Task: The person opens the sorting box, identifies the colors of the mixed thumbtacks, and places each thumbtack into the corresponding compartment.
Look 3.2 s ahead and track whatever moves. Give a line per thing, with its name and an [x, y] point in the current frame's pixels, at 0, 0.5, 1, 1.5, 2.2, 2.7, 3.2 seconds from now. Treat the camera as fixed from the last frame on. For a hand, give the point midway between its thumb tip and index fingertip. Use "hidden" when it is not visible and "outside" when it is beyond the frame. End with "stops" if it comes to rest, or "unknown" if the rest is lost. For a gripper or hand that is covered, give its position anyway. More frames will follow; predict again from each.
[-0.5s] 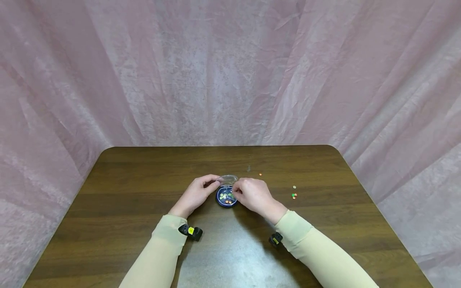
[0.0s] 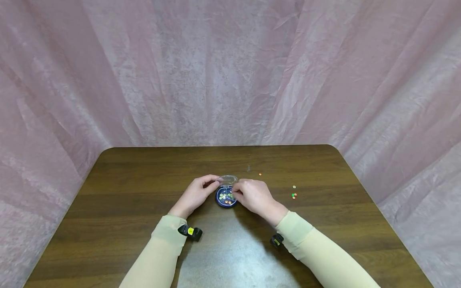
orange-red thumbtack: [260, 174] [260, 174] [260, 174] hidden hidden hidden [251, 190]
right hand: [232, 193] [260, 186] [264, 177] unknown

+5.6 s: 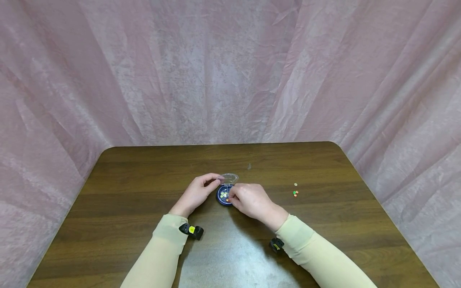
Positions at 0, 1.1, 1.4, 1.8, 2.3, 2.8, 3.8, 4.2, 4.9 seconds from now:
pale mint-white thumbtack: [296, 184] [296, 184] [296, 184] [296, 184] [296, 184] hidden hidden hidden [256, 180]
right hand: [228, 199] [229, 199] [228, 200] [230, 198] [258, 191] [291, 186] [299, 185] [291, 183] [255, 182]

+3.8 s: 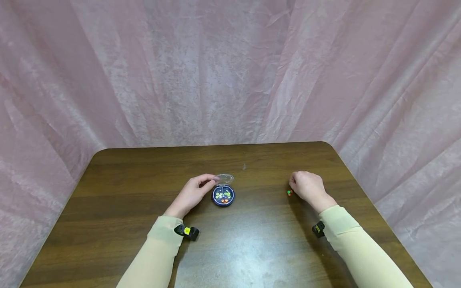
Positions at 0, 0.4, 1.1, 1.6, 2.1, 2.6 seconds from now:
pale mint-white thumbtack: hidden hidden [251, 180] [252, 183] [232, 186] hidden
right hand: [293, 184] [285, 182] [250, 182] [251, 186] [231, 189] [222, 189]

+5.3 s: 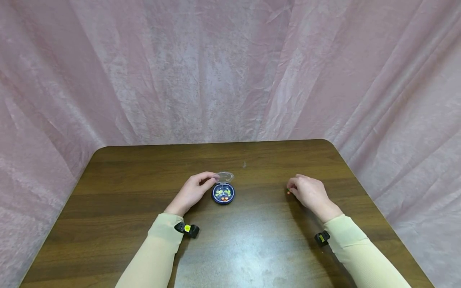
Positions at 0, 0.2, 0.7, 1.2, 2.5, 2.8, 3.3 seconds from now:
green thumbtack: [288, 189] [288, 189] [288, 189] hidden [265, 178] [263, 178] [250, 186]
right hand: [287, 190] [286, 189] [286, 187] [288, 190] [264, 180] [263, 181] [251, 185]

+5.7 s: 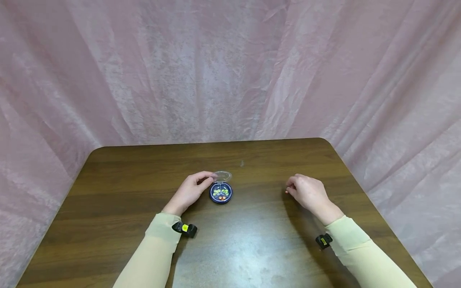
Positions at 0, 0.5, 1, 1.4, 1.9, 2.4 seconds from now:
orange-red thumbtack: [287, 192] hidden hidden hidden [263, 178] [261, 175]
right hand: [285, 189] [287, 192] [288, 191] [275, 185] [262, 180] [261, 178]

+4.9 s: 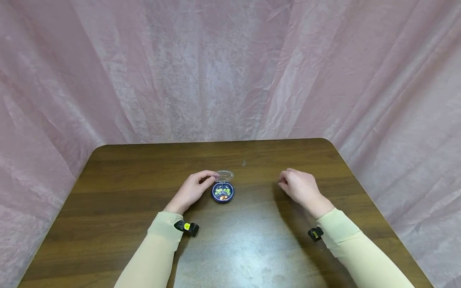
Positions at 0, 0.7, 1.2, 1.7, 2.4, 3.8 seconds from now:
orange-red thumbtack: hidden hidden hidden [267, 182] [258, 174] hidden
right hand: [277, 183] [291, 187] [289, 186] [265, 182] [258, 177] [226, 196]

